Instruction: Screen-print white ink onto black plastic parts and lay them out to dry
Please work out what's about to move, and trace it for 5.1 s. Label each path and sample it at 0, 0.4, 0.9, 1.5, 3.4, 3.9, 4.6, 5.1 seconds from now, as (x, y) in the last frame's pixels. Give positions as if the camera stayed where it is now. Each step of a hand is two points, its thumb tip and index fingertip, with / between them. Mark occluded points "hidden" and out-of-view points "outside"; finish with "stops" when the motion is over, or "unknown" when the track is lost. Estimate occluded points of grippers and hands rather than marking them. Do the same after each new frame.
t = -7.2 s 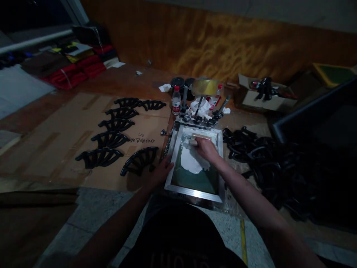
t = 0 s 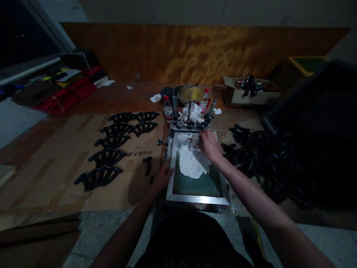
aluminium printing screen frame: (196, 167) (196, 166) (196, 166) (214, 130) (214, 124) stops
small ink squeegee: (195, 140) (189, 170) (192, 171) (196, 115) stops
black plastic handle part: hidden hidden hidden (193, 165) hidden hidden (192, 170) (191, 173)
white wiping tissue: hidden hidden hidden hidden hidden (212, 118) (211, 159) (191, 166)
left hand: (172, 168)/(170, 160) (172, 169)/(171, 162) (173, 168)/(171, 162) (161, 125)/(170, 127) (187, 161)/(185, 158) unknown
right hand: (201, 145)/(201, 135) (195, 172)/(192, 172) (197, 173)/(191, 172) (217, 143)/(218, 146) (218, 128)/(219, 129) (212, 117)/(211, 120) (212, 159)/(210, 157) (196, 175)/(188, 169)

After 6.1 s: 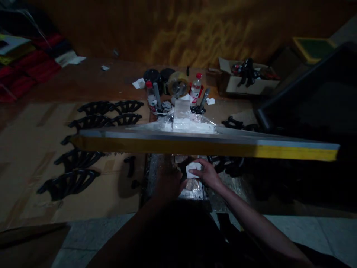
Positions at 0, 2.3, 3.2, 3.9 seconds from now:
black plastic handle part: hidden hidden (214, 163) (178, 166)
right hand: (190, 169)/(192, 164) (220, 151)/(221, 148) (217, 167)/(213, 162) (180, 167)/(175, 163)

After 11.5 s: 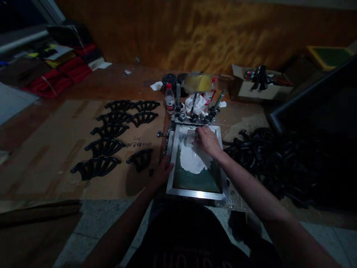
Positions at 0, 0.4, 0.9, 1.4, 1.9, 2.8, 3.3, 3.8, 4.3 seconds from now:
aluminium printing screen frame: (196, 160) (196, 160) (196, 160) (230, 118) (236, 119) stops
small ink squeegee: (192, 136) (194, 164) (186, 137) hidden hidden hidden hidden hidden hidden
left hand: (174, 163)/(171, 156) (173, 163)/(172, 157) (172, 161)/(171, 154) (164, 113)/(174, 115) (175, 170)/(181, 176) (154, 169)/(160, 171) (138, 165)/(137, 163) (138, 164)/(138, 160) (152, 168)/(155, 165)
right hand: (198, 142)/(197, 133) (202, 167)/(196, 168) (195, 145)/(191, 135) (210, 150)/(211, 152) (199, 160)/(201, 160) (201, 161)/(205, 161) (202, 162)/(205, 161) (204, 162)/(208, 162) (201, 161)/(202, 160)

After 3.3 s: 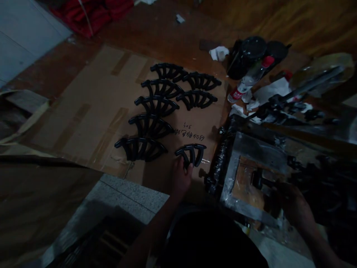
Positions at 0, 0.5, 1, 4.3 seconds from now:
left hand: (190, 164)/(184, 157) (189, 162)/(186, 155) (217, 181)/(218, 176) (264, 190)/(258, 180)

